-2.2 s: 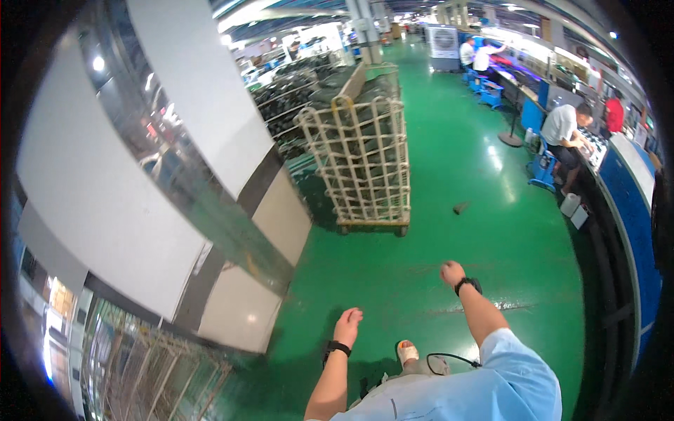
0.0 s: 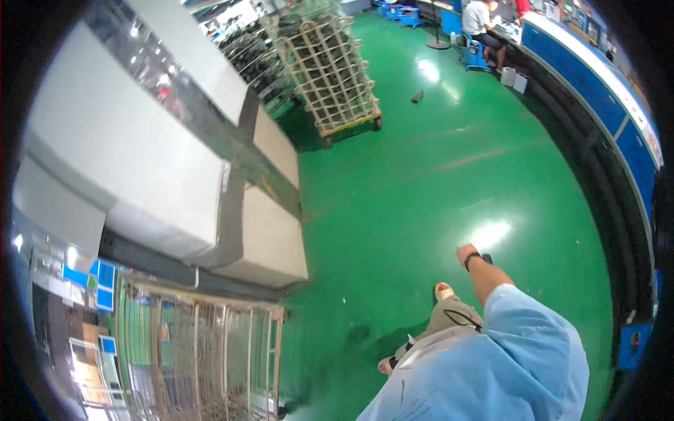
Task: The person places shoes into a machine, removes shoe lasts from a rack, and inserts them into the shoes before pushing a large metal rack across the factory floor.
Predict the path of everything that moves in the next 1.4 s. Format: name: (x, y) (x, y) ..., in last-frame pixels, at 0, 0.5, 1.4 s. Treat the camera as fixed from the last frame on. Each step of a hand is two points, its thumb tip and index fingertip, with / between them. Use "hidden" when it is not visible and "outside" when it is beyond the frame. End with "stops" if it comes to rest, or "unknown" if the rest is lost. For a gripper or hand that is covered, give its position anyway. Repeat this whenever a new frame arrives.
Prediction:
left hand: (330, 406)/(336, 405) (390, 265)/(385, 267) (374, 52)/(369, 54)
right hand: (461, 259)/(462, 259) (506, 312)/(508, 316) (494, 171)/(493, 172)

